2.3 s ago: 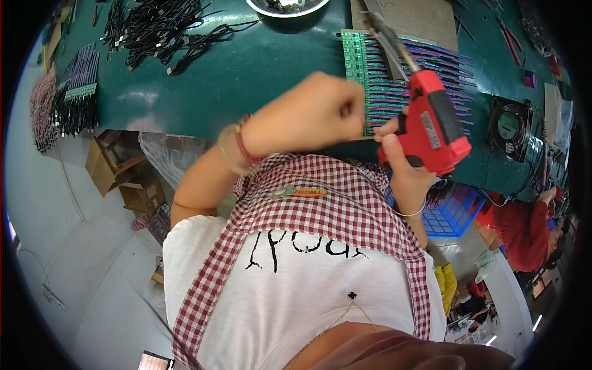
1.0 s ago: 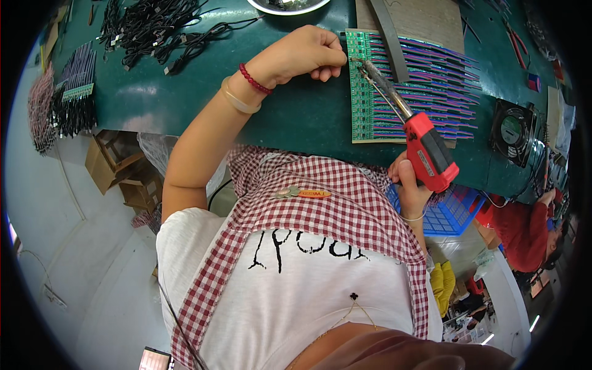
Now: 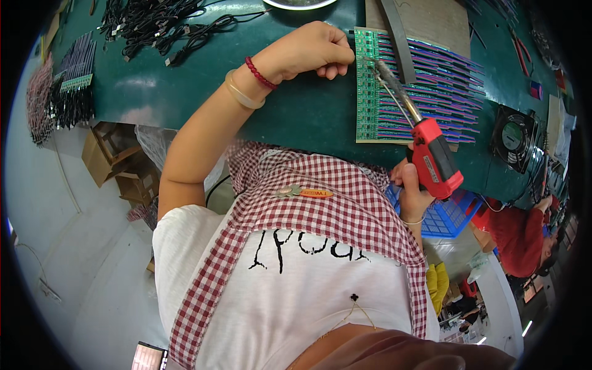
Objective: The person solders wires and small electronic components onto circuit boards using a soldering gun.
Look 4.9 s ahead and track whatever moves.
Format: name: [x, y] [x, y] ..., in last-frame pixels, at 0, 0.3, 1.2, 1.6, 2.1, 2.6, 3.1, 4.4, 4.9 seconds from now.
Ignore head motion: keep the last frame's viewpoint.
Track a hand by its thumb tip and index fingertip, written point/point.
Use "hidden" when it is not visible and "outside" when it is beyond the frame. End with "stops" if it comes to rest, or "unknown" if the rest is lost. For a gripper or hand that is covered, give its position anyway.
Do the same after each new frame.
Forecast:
red soldering gun: [431, 150] [436, 148] [460, 156] [468, 144] [443, 133] [451, 145] [429, 149] [425, 155] [439, 158]
left hand: [352, 59]/[344, 62] [352, 59]/[343, 63] outside [377, 76]/[377, 68] [382, 147]/[380, 140] [355, 63]/[344, 72] stops
right hand: [403, 164]/[411, 145] [409, 162]/[414, 142] [434, 165]/[436, 143] [425, 151]/[438, 128] [392, 149]/[416, 121] [418, 156]/[429, 135] [402, 166]/[409, 147] [399, 168]/[403, 158] [408, 171]/[417, 150]

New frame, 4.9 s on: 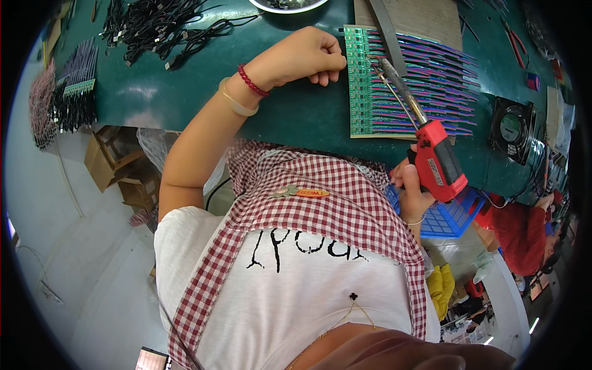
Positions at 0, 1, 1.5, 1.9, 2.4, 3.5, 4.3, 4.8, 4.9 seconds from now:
red soldering gun: [436, 152] [459, 152] [450, 114] [448, 117] [445, 131] [423, 152] [424, 155] [431, 160] [428, 158]
left hand: [348, 62]/[337, 70] outside [383, 108]/[383, 99] [380, 127]/[386, 120] [347, 88]/[342, 93] [347, 71]/[336, 75] stops
right hand: [405, 165]/[414, 145] [427, 160]/[434, 138] [392, 131]/[419, 102] [393, 133]/[416, 106] [406, 143]/[420, 121] [399, 168]/[403, 148] [399, 169]/[402, 155] [403, 171]/[407, 156] [402, 170]/[408, 150]

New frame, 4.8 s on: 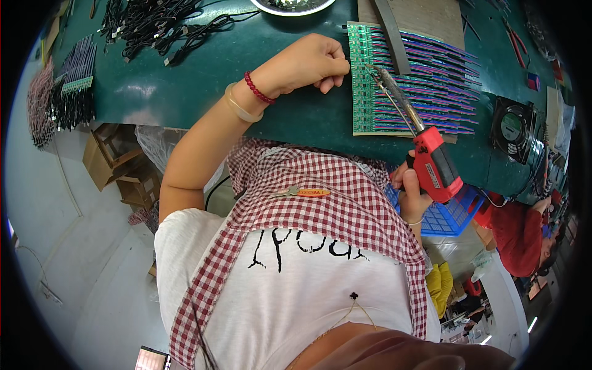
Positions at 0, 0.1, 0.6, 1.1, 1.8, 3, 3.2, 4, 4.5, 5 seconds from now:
red soldering gun: [433, 158] [430, 157] [432, 157] [451, 159] [440, 154] [423, 160] [426, 161] [435, 160] [442, 159] [449, 159]
left hand: [348, 70]/[338, 72] [348, 70]/[338, 72] [349, 69]/[339, 74] outside outside [348, 69]/[338, 73] [348, 69]/[338, 73] [345, 70]/[335, 72] [346, 70]/[336, 72] outside
right hand: [405, 169]/[409, 155] [404, 169]/[410, 148] [405, 168]/[411, 149] [424, 167]/[428, 146] [413, 166]/[418, 144] [395, 175]/[403, 152] [397, 175]/[405, 152] [407, 173]/[414, 151] [415, 169]/[419, 148] [421, 168]/[426, 146]

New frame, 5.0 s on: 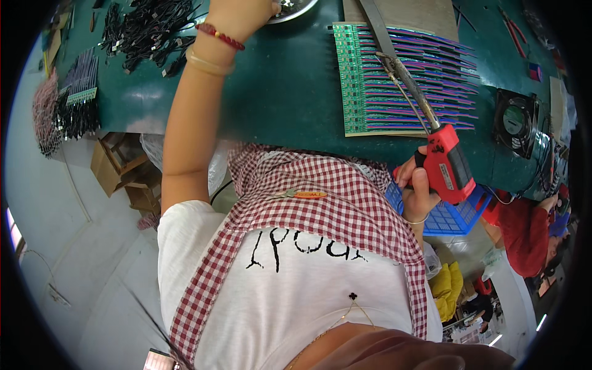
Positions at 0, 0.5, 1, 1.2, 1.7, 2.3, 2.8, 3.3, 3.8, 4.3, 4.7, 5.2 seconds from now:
red soldering gun: [447, 156] [419, 134] [426, 124] [399, 108] [400, 106] [370, 113] [370, 110] [446, 143] [435, 161] [420, 157] [419, 158] [426, 163]
left hand: outside [270, 12]/[270, 5] [324, 53]/[331, 57] [364, 120]/[365, 113] [361, 134]/[361, 128] [338, 132]/[335, 134] [340, 132]/[336, 134] [327, 87]/[318, 97] [338, 77]/[330, 84] [342, 78]/[331, 82] unknown
right hand: [418, 167]/[423, 144] [397, 157]/[406, 143] [404, 151]/[402, 140] [372, 146]/[387, 117] [374, 143]/[384, 121] [361, 152]/[379, 118] [359, 147]/[378, 115] [414, 157]/[419, 132] [409, 175]/[415, 153] [397, 172]/[403, 154] [396, 172]/[397, 169] [399, 177]/[405, 156]

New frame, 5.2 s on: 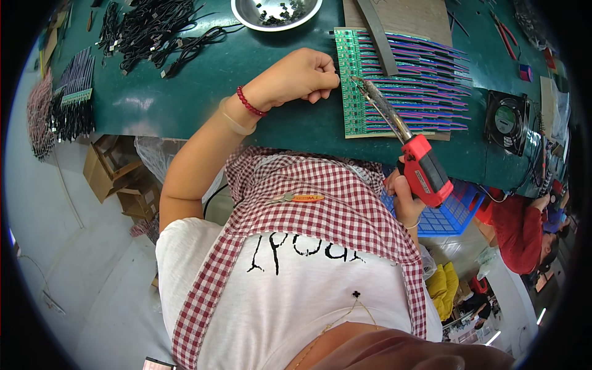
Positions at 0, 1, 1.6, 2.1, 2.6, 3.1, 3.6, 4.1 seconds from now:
red soldering gun: [422, 164] [479, 182] [515, 201] [516, 212] [492, 172] [398, 106] [368, 114] [429, 159]
left hand: [339, 81]/[329, 85] [332, 75]/[325, 83] [262, 1]/outside [271, 7]/[268, 2] [311, 32]/[314, 35] [357, 134]/[361, 132] [340, 140]/[331, 140] [337, 89]/[331, 95]
right hand: [396, 178]/[401, 158] [457, 192]/[455, 165] [506, 190]/[505, 187] [508, 202]/[509, 196] [468, 172]/[475, 155] [376, 148]/[393, 122] [358, 152]/[374, 124] [403, 173]/[408, 152]

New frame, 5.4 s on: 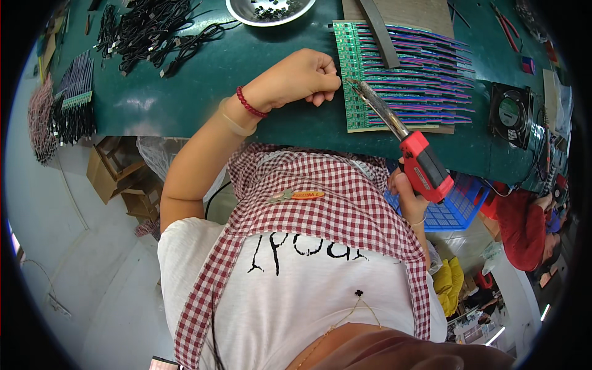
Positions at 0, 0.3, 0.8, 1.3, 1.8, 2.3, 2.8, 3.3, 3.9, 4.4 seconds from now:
red soldering gun: [422, 160] [420, 165] [433, 166] [450, 167] [463, 157] [434, 124] [398, 128] [436, 162] [421, 167] [422, 168]
left hand: [340, 84]/[330, 86] [340, 85]/[330, 86] [341, 83]/[331, 87] outside outside [383, 128]/[372, 134] [349, 142]/[350, 137] [340, 92]/[337, 98] stops
right hand: [397, 176]/[401, 164] [394, 180]/[398, 168] [404, 178]/[411, 157] [422, 176]/[426, 154] [436, 166]/[439, 141] [380, 144]/[402, 112] [364, 153]/[376, 131] [409, 175]/[415, 152] [395, 182]/[401, 166] [396, 183]/[401, 169]

